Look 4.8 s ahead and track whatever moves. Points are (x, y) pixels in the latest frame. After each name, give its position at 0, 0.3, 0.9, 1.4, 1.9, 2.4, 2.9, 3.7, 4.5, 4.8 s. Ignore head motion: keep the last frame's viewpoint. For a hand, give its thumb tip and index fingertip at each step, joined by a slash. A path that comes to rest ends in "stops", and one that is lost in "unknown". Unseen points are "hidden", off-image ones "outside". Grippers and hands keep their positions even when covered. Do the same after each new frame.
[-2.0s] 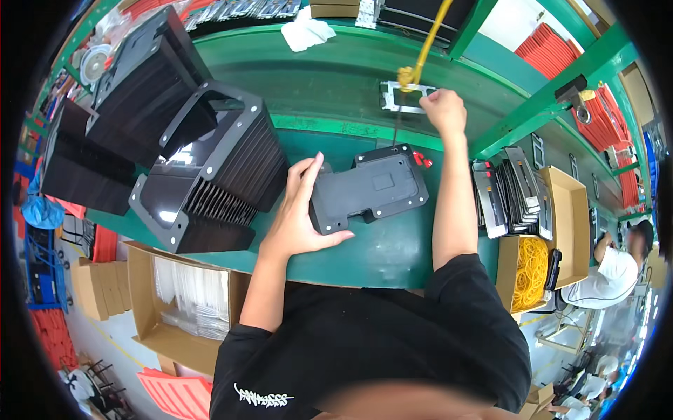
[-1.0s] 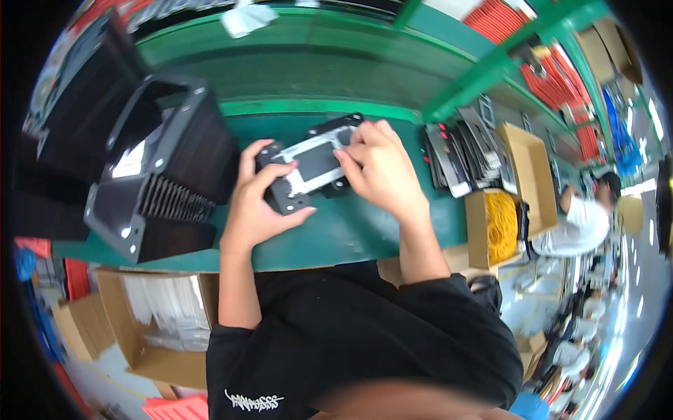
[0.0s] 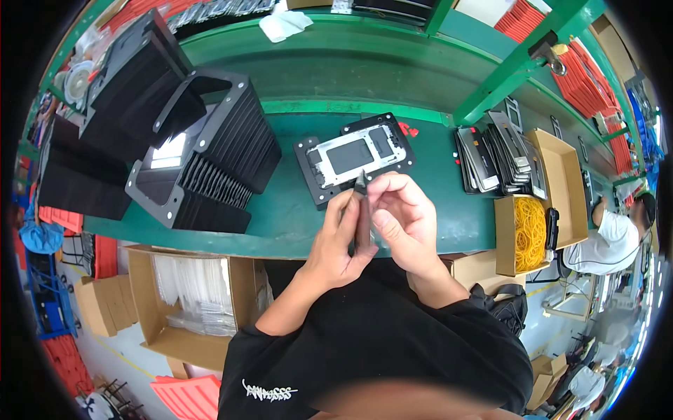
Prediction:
phone screen panel: (361, 213) (361, 207) (334, 182) (352, 140) (366, 137) (367, 152) (365, 150) (354, 155) stops
thin metal tool on yellow elastic cord: (381, 68) (381, 68) (381, 68) (381, 68) (381, 68) (381, 68) (381, 68) (381, 68) (359, 199) (360, 204)
left hand: (375, 249)/(348, 187) (366, 250)/(358, 189) (295, 197)/(346, 175) (326, 190)/(317, 136) (360, 164)/(337, 108) (357, 173)/(345, 114) (352, 180)/(339, 121) (330, 181)/(320, 144) (324, 187)/(329, 149) (331, 208)/(335, 154)
right hand: (375, 216)/(363, 194) (439, 188)/(431, 191) (426, 130)/(423, 115) (399, 143)/(386, 143) (404, 111)/(389, 102) (389, 147)/(380, 112) (387, 148)/(382, 111) (413, 97)/(393, 92) (333, 255)/(346, 237) (332, 265)/(344, 247)

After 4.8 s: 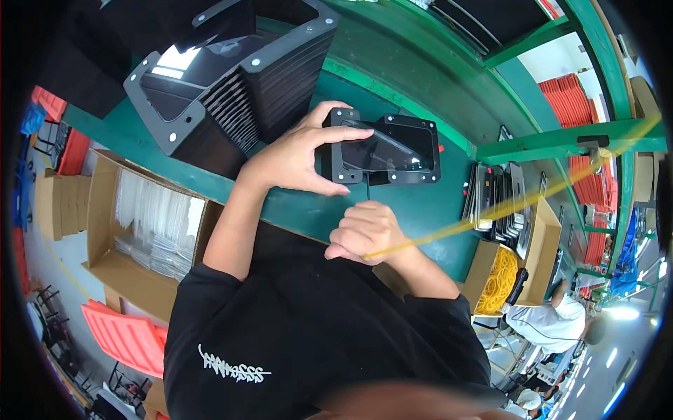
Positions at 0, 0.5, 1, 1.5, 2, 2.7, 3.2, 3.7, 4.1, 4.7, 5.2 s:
black plastic jig: (383, 147) (387, 137) (282, 85) (230, 33) stops
silver metal phone frame: hidden hidden hidden hidden (487, 124) (419, 88) (443, 88) (377, 149) (369, 145) stops
phone screen panel: (386, 146) (388, 136) (280, 78) (229, 30) stops
phone screen panel: hidden hidden hidden hidden (487, 198) (487, 198) (487, 198) (487, 198) (487, 198) (479, 189) (389, 191)
thin metal tool on yellow elastic cord: (368, 196) (395, 172) (571, 179) (525, 86) outside stops
left hand: (340, 189)/(369, 138) (359, 177)/(372, 126) (286, 176)/(267, 65) (228, 306)/(177, 155) (335, 191)/(356, 126) (337, 199)/(354, 119) (348, 194)/(350, 97) (348, 192)/(361, 134) (343, 186)/(354, 144) (342, 186)/(353, 145) (384, 263)/(393, 175)
right hand: (321, 248)/(341, 234) (391, 172)/(382, 184) (596, 274)/(558, 250) (557, 97)/(537, 71) (463, 96)/(481, 96) (434, 90)/(439, 91) (454, 102)/(458, 107) (397, 151)/(407, 156) (422, 159)/(425, 156) (481, 200)/(488, 194) (408, 229)/(412, 203)

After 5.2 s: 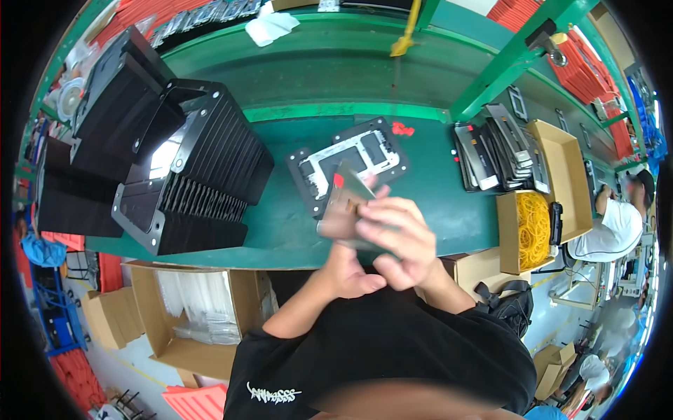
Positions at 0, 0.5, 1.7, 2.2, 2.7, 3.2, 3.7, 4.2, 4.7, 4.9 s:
phone screen panel: (347, 208) (362, 232) (328, 161) (360, 146) (363, 159) (363, 160) (353, 163) stops
left hand: (383, 269)/(361, 187) (376, 261)/(368, 208) (323, 192)/(301, 144) (356, 170)/(331, 123) (353, 182)/(338, 130) (350, 188)/(338, 135) (321, 203)/(309, 158) (322, 204)/(313, 158) (323, 197)/(315, 155) (326, 195)/(316, 156)
right hand: (393, 229)/(381, 206) (410, 213)/(401, 205) (423, 107)/(407, 107) (395, 115)/(377, 110) (381, 152)/(371, 117) (382, 158)/(374, 119) (384, 159)/(376, 117) (390, 165)/(379, 137) (394, 160)/(382, 124) (396, 156)/(386, 115)

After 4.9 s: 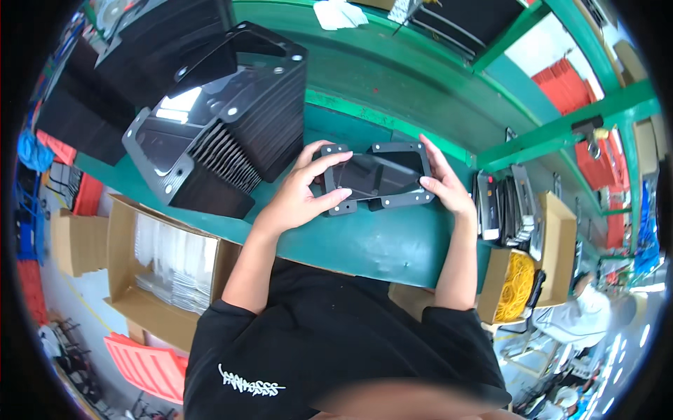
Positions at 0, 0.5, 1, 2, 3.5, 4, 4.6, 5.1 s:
black plastic jig: (375, 176) (375, 176) (375, 176) (376, 170) (209, 95) (221, 81) stops
phone screen panel: (379, 174) (379, 174) (379, 174) (377, 168) (199, 94) (224, 74) stops
thin metal tool on yellow elastic cord: (422, 91) (475, 114) (384, 223) (395, 210) (525, 135) (565, 180) (588, 183) (564, 112)
left hand: (345, 196)/(349, 156) (349, 194)/(352, 156) (348, 197)/(351, 159) (359, 203)/(359, 150) (210, 173)/(169, 118) (256, 169)/(242, 69) (261, 179)/(245, 66) (234, 135)/(225, 58)
right hand: (419, 181)/(421, 140) (499, 100)/(439, 106) (392, 235)/(388, 248) (406, 195)/(416, 226) (526, 174)/(509, 197) (478, 209)/(498, 215) (473, 220)/(501, 223) (523, 157)/(504, 154)

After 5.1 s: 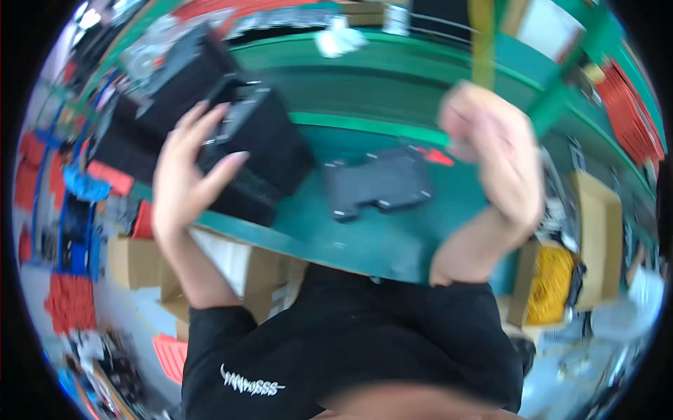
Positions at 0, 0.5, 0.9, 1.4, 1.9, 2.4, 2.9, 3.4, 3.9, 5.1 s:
silver metal phone frame: (493, 115) (493, 115) (487, 108) (430, 109) (422, 105) (370, 179) (366, 178) (389, 180) stops
phone screen panel: hidden (508, 200) (508, 200) (508, 200) (508, 200) (508, 200) (508, 200) (479, 196) (388, 241) (362, 221)
thin metal tool on yellow elastic cord: (381, 50) (395, 28) stops
left hand: (238, 158)/(223, 108) (238, 163)/(221, 107) (249, 178)/(228, 109) (250, 184)/(223, 117) (252, 174)/(224, 109) (356, 233)/(349, 206) (363, 217)/(346, 185) (338, 247)/(340, 205) (387, 268)/(388, 223) (346, 238)/(371, 218)
right hand: (451, 118)/(454, 126) (384, 110)/(396, 102) (465, 105)/(476, 108) (438, 102)/(445, 104) (436, 111)/(444, 111) (395, 180)/(405, 182) (395, 185)/(403, 183) (474, 230)/(479, 218) (407, 227)/(403, 216) (441, 149)/(444, 155)

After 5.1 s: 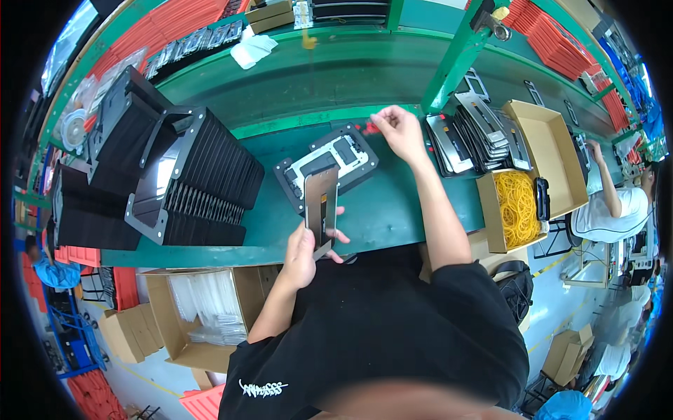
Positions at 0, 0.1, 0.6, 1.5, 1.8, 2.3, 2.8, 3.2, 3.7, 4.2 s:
phone screen panel: (321, 210) (317, 213) (301, 183) (333, 151) (330, 164) (332, 164) (332, 164) (325, 171) stops
thin metal tool on yellow elastic cord: (309, 47) (309, 47) (309, 47) (309, 47) (309, 47) (309, 47) (309, 47) (309, 47) (309, 47) (331, 72)
left hand: (313, 230)/(328, 204) (292, 223)/(323, 201) (272, 196)/(307, 171) (334, 171)/(311, 137) (332, 183)/(312, 146) (330, 184)/(310, 151) (327, 180)/(307, 147) (300, 200)/(287, 167) (301, 200)/(297, 170) (315, 207)/(301, 169)
right hand: (371, 121)/(376, 125) (371, 118)/(376, 118) (351, 222)/(340, 227) (356, 130)/(345, 121) (350, 153)/(343, 125) (349, 154)/(343, 124) (352, 154)/(345, 124) (356, 161)/(342, 135) (356, 151)/(346, 134) (324, 52)/(303, 62)

